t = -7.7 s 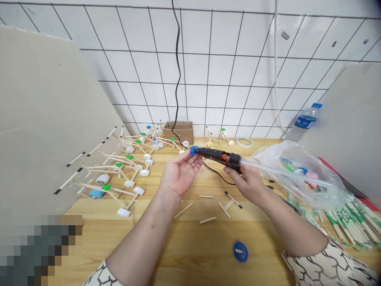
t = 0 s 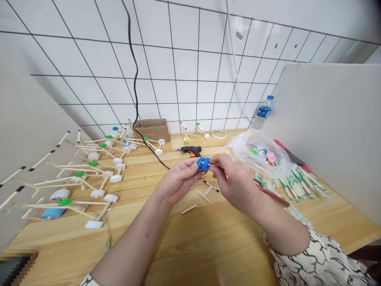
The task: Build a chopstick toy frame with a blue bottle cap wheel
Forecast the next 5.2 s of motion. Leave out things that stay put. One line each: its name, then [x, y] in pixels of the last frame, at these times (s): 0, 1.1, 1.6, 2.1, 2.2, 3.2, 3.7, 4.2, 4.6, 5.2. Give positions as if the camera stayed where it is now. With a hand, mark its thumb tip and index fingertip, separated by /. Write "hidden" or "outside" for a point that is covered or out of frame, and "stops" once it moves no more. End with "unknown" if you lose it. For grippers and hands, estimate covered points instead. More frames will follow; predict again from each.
left hand: [202, 165]/[207, 161] [206, 171]/[207, 158] [206, 170]/[211, 158] [204, 167]/[208, 154] [204, 167]/[207, 153] [203, 169]/[209, 156] [205, 173]/[210, 156] [203, 171]/[206, 158] [200, 168]/[201, 154] [207, 174]/[209, 160]
right hand: [213, 167]/[209, 167] [211, 166]/[211, 171] [212, 169]/[212, 172] [209, 168]/[211, 166] [210, 167]/[212, 159] [213, 167]/[214, 160] [212, 166]/[212, 160] [209, 168]/[211, 162] [212, 164]/[210, 161] [213, 167]/[213, 175]

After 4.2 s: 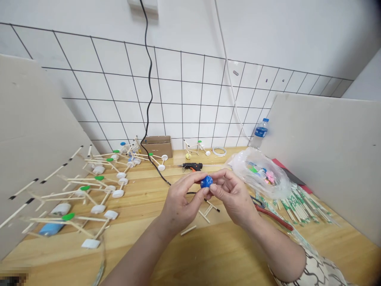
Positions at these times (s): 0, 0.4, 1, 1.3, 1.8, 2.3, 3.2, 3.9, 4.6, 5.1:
left hand: [205, 189]/[208, 176] [202, 185]/[203, 172] [208, 192]/[210, 178] [210, 192]/[210, 178] [210, 189]/[209, 173] [206, 184]/[206, 172] [208, 186]/[208, 176] [208, 185]/[206, 174] [204, 177]/[206, 168] [207, 183]/[208, 173]
right hand: [211, 186]/[212, 180] [213, 182]/[211, 179] [214, 185]/[214, 193] [214, 186]/[213, 193] [214, 182]/[215, 191] [208, 190]/[211, 175] [209, 190]/[206, 182] [212, 186]/[210, 190] [216, 178]/[216, 184] [212, 181]/[213, 188]

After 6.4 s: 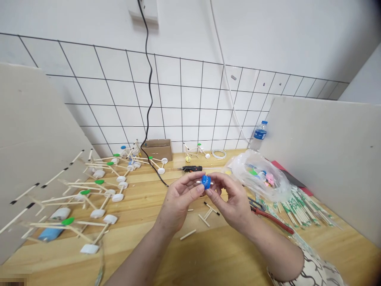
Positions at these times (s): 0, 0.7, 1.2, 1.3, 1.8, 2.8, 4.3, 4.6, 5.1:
blue bottle cap: [205, 182] [206, 186] [203, 180] [204, 181] [210, 193] [205, 220] [208, 208] [206, 208] [211, 200]
blue bottle cap with short wooden axle: [208, 182] [210, 187] [206, 181] [207, 181] [213, 193] [206, 218] [209, 210] [208, 211] [213, 204]
left hand: [206, 186]/[205, 174] [208, 190]/[207, 180] [206, 187]/[201, 169] [207, 187]/[203, 173] [216, 200]/[209, 187] [207, 214]/[206, 216] [202, 208]/[205, 209] [210, 216]/[207, 220] [201, 208]/[201, 222]
right hand: [209, 191]/[207, 178] [209, 193]/[207, 185] [206, 186]/[206, 177] [207, 186]/[206, 178] [220, 193]/[215, 193] [206, 216]/[211, 216] [210, 212]/[213, 216] [209, 213]/[213, 217] [213, 205]/[217, 208]

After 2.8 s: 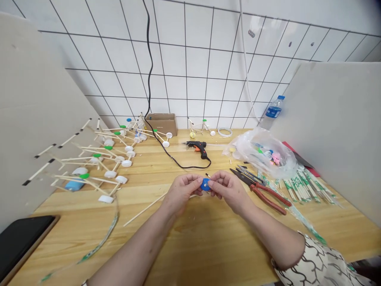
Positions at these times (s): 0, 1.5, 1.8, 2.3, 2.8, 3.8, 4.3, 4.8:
blue bottle cap: [205, 185] [208, 176] [207, 176] [213, 170] [208, 177] [220, 162] [217, 166] [211, 172]
blue bottle cap with short wooden axle: [206, 184] [209, 178] [208, 179] [214, 173] [209, 179] [222, 165] [219, 168] [214, 173]
left hand: [207, 180]/[206, 183] [203, 175]/[206, 177] [210, 183]/[207, 186] [201, 175]/[201, 187] [207, 181]/[205, 192] [217, 201]/[214, 209] [220, 216]/[223, 225] [210, 205]/[214, 198]
right hand: [206, 182]/[211, 183] [210, 179]/[213, 184] [209, 179]/[213, 184] [213, 174]/[218, 177] [210, 183]/[213, 185] [224, 167]/[226, 172] [220, 169]/[222, 175] [216, 172]/[216, 180]

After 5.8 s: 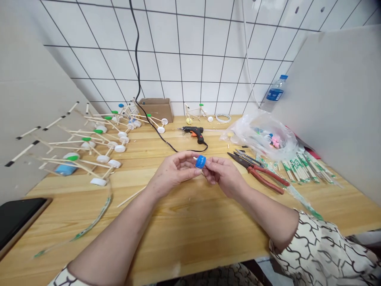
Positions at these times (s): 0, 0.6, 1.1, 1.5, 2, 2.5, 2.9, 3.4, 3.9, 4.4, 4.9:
blue bottle cap: [199, 161] [198, 163] [189, 154] [179, 160] [168, 158] [163, 159] stops
blue bottle cap with short wooden axle: [202, 163] [201, 164] [192, 156] [181, 162] [167, 159] [162, 161] stops
left hand: [202, 172]/[201, 156] [203, 172]/[200, 158] [195, 164]/[193, 153] [185, 167]/[182, 159] [175, 162]/[170, 157] [169, 163]/[167, 160] [169, 164]/[165, 155] [159, 146]/[158, 153] [185, 177]/[185, 178] [186, 179]/[187, 184] [187, 177]/[188, 182]
right hand: [204, 161]/[206, 171] [202, 164]/[205, 172] [211, 151]/[211, 159] [216, 148]/[218, 154] [211, 158]/[214, 165] [210, 161]/[214, 168] [211, 161]/[215, 168] [214, 154]/[216, 164] [215, 155]/[217, 164] [216, 157]/[216, 163] [217, 160]/[216, 165]

